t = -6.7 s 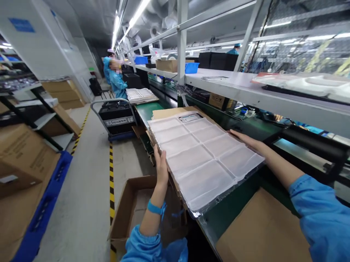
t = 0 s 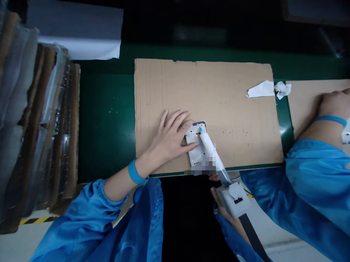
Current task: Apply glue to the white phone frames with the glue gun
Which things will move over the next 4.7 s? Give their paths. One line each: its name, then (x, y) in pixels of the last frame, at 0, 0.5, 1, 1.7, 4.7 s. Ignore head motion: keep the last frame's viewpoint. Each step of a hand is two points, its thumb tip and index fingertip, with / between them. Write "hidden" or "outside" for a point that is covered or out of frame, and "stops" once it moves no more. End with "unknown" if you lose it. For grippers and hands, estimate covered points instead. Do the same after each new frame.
grey glue gun: hidden hidden (235, 199) (235, 199) (226, 199)

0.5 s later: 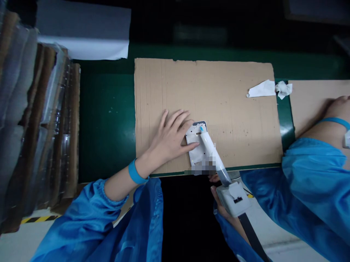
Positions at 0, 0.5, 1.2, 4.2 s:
grey glue gun: hidden (235, 198) (235, 199) (226, 198)

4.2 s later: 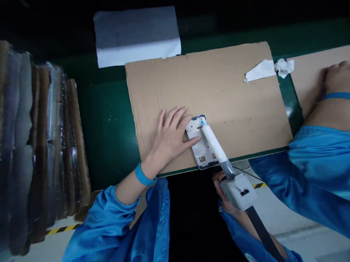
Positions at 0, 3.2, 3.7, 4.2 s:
white phone frame: (203, 143) hidden (197, 167) (197, 167)
grey glue gun: (238, 189) hidden (224, 86) (224, 86)
white printed paper sheet: (138, 36) (138, 36) (138, 36) (181, 9)
left hand: (201, 137)/(192, 118) (189, 148)/(192, 131) (196, 140)/(187, 121) (190, 134)/(185, 116)

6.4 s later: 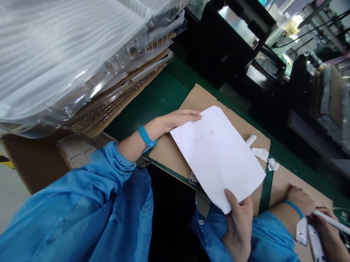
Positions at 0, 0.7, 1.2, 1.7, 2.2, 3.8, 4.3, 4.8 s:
white printed paper sheet: (218, 156) (214, 156) (220, 158) (210, 174) (205, 160) (230, 155) (223, 158) (227, 169)
left hand: (206, 120)/(208, 120) (203, 118)/(203, 114) (204, 118)/(203, 116) (196, 115)/(187, 112) (190, 118)/(180, 111) (194, 99)/(200, 101) (193, 101)/(200, 103) (185, 98)/(194, 97)
right hand: (305, 209)/(293, 205) (346, 216)/(319, 183) (221, 188)/(228, 172) (230, 191)/(229, 188) (219, 186)/(215, 185) (235, 177)/(231, 169) (231, 177)/(227, 168) (229, 167)/(212, 154)

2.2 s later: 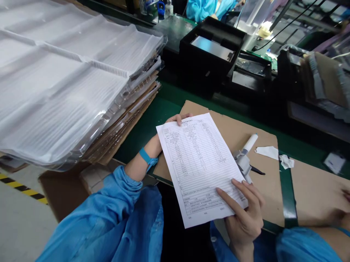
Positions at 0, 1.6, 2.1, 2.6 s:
white printed paper sheet: (201, 169) (218, 158) (214, 160) (206, 163)
left hand: (182, 133)/(174, 128) (183, 116)/(190, 116) (184, 117)/(191, 117) (177, 116)/(185, 113)
right hand: (224, 193)/(219, 192) (239, 182)/(240, 174) (235, 182)/(236, 174) (224, 173)/(213, 161)

